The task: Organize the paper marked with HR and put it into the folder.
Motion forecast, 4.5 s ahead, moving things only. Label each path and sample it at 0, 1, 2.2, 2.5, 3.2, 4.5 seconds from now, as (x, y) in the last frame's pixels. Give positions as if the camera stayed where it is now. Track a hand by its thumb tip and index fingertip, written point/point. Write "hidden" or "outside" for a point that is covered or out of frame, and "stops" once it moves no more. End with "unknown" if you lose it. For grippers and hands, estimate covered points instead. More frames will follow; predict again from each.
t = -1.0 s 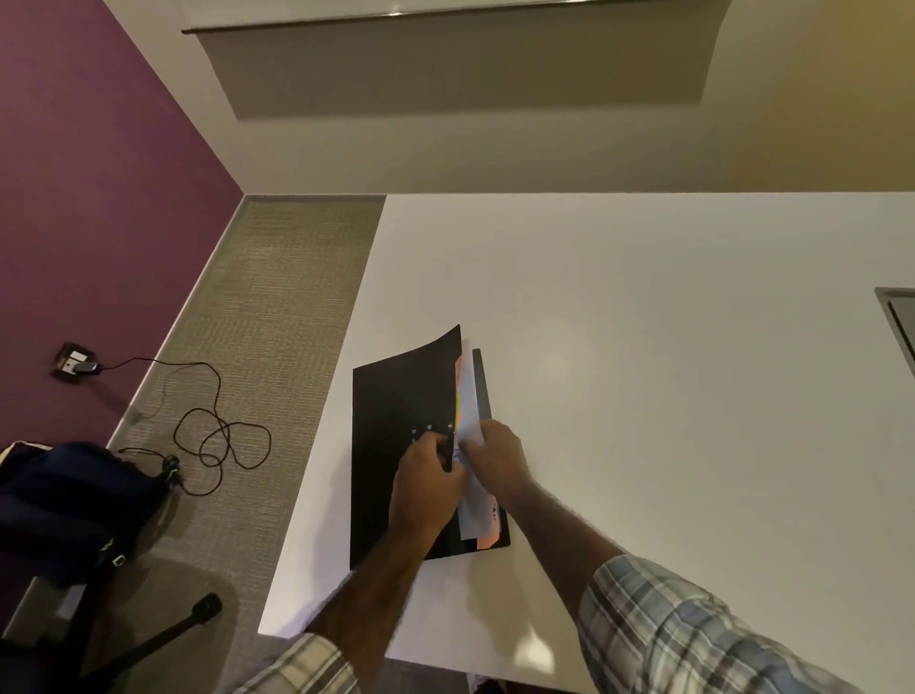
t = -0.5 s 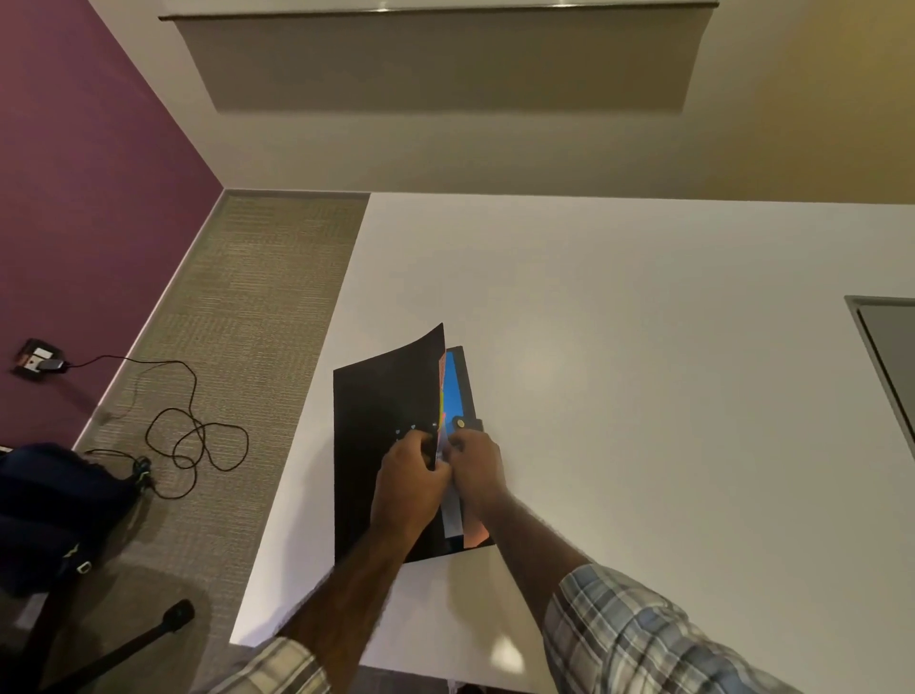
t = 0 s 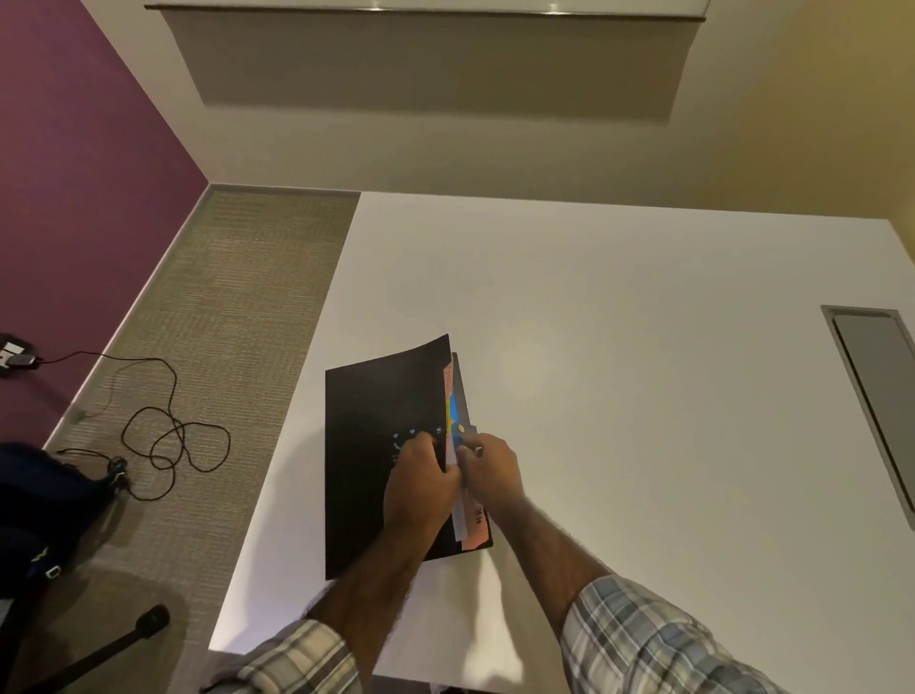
black folder with smiley logo and tabbed papers: (397, 452) (404, 458) (401, 455) (400, 454) (434, 456) (652, 396)
left hand: (457, 453)/(438, 445) (467, 460)/(454, 449) (419, 482)/(392, 443) (419, 483)/(392, 444) (369, 441)/(355, 431) (627, 412)/(607, 388)
right hand: (462, 443)/(454, 458) (474, 432)/(472, 435) (442, 484)/(453, 437) (438, 483)/(451, 436) (499, 452)/(500, 446) (700, 412)/(707, 392)

